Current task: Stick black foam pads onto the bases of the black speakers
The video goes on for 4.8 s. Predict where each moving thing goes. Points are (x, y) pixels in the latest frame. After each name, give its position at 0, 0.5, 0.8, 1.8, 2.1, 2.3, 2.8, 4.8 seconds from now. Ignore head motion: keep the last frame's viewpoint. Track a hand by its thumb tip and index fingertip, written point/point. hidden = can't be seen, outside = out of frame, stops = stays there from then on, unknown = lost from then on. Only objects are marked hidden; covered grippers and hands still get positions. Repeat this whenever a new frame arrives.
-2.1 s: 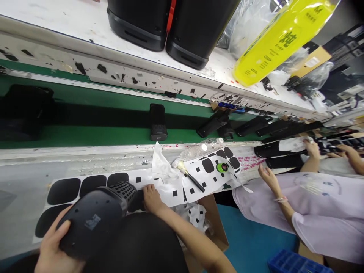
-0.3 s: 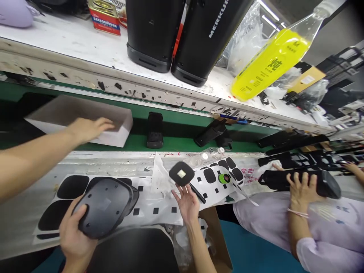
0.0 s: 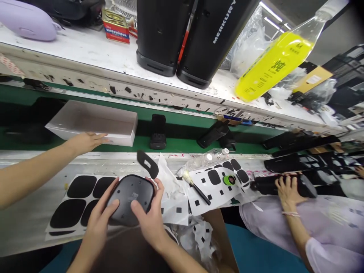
black speaker with handle: (131, 199) (131, 215) (125, 216) (130, 218) (131, 217) (132, 216) (131, 215) (127, 211)
black foam pad with square cutout: (147, 164) (141, 182) (149, 211) (131, 227) (132, 226) (133, 225) (132, 221) hidden
left hand: (119, 196)/(118, 181) (124, 217)/(119, 194) (128, 223)/(124, 193) (112, 210)/(127, 196) (113, 210)/(127, 196) (113, 211)/(127, 195) (118, 220)/(126, 195) outside/(127, 204)
right hand: (133, 205)/(152, 180) (152, 196)/(157, 188) (158, 192)/(165, 190) (139, 209)/(143, 204) (140, 207)/(143, 201) (139, 207)/(143, 201) (138, 205)/(141, 199) unknown

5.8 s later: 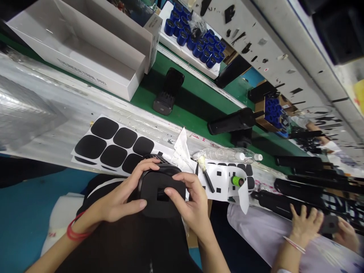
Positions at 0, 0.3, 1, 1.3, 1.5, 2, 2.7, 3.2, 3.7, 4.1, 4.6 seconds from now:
black foam pad with square cutout: (161, 194) (161, 194) (162, 192) (162, 191) (163, 191) (162, 197) (168, 208) (202, 222) (165, 195) stops
left hand: (149, 199)/(158, 168) (145, 195)/(158, 169) (149, 201)/(158, 168) (147, 201)/(158, 167) (149, 202)/(158, 167) (149, 214)/(159, 170) (143, 221)/(161, 171) (141, 223)/(158, 170) (133, 238)/(158, 166) (138, 229)/(159, 164) (140, 224)/(159, 164)
right hand: (165, 191)/(172, 179) (165, 191)/(173, 179) (164, 189)/(171, 177) (165, 188)/(171, 175) (165, 187)/(171, 175) (165, 199)/(163, 194) (178, 207)/(179, 202) (206, 192)/(202, 195) (173, 184)/(178, 176) (172, 185)/(176, 176) (171, 186)/(176, 176)

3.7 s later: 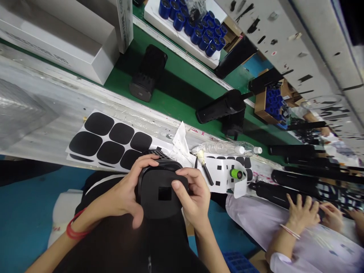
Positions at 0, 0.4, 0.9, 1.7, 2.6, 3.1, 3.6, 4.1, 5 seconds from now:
black foam pad with square cutout: (163, 193) (162, 192) (163, 191) (163, 192) (163, 190) (162, 191) (162, 188) (160, 184) (158, 184)
left hand: (131, 238)/(156, 163) (136, 228)/(156, 161) (138, 224)/(157, 161) (138, 229)/(157, 161) (146, 179)/(159, 162) (149, 207)/(156, 162) (153, 203)/(158, 162) (153, 197)/(157, 157) (156, 164)/(158, 157)
right hand: (172, 181)/(176, 174) (170, 183)/(174, 173) (169, 183)/(174, 173) (171, 184)/(175, 175) (170, 183)/(173, 172) (169, 184)/(171, 173) (173, 187)/(169, 173) (172, 190)/(163, 173) (178, 166)/(174, 162)

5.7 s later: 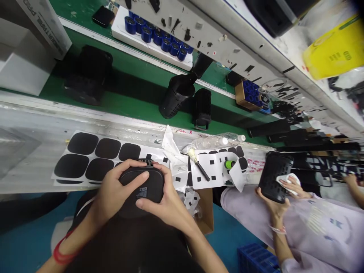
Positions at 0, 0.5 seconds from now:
left hand: (149, 173)/(146, 167) (141, 169)/(146, 167)
right hand: (138, 205)/(153, 166) (148, 209)/(152, 162)

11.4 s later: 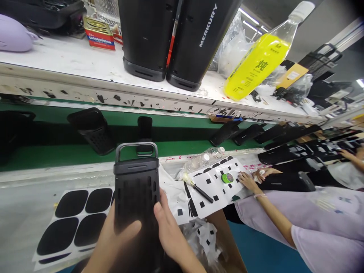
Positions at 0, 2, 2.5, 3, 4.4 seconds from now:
black speaker with handle: (137, 205) (124, 201) (125, 204) (125, 206) (125, 208)
black-handled swab tool with cloth tip: (198, 189) (198, 189) (199, 188) (191, 185) (176, 219)
right hand: (155, 205)/(155, 186) (132, 247)/(146, 186) (188, 186)/(190, 182) (189, 186)/(191, 186) (181, 228)/(175, 216)

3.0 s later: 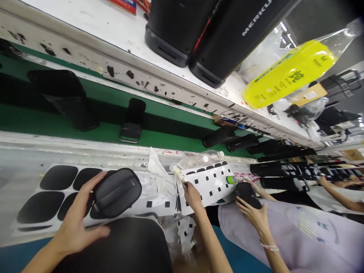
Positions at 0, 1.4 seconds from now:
black-handled swab tool with cloth tip: (183, 182) (160, 214)
left hand: (112, 222)/(105, 176) (113, 201)/(105, 169)
right hand: (182, 183)/(183, 183) (170, 224)/(165, 211)

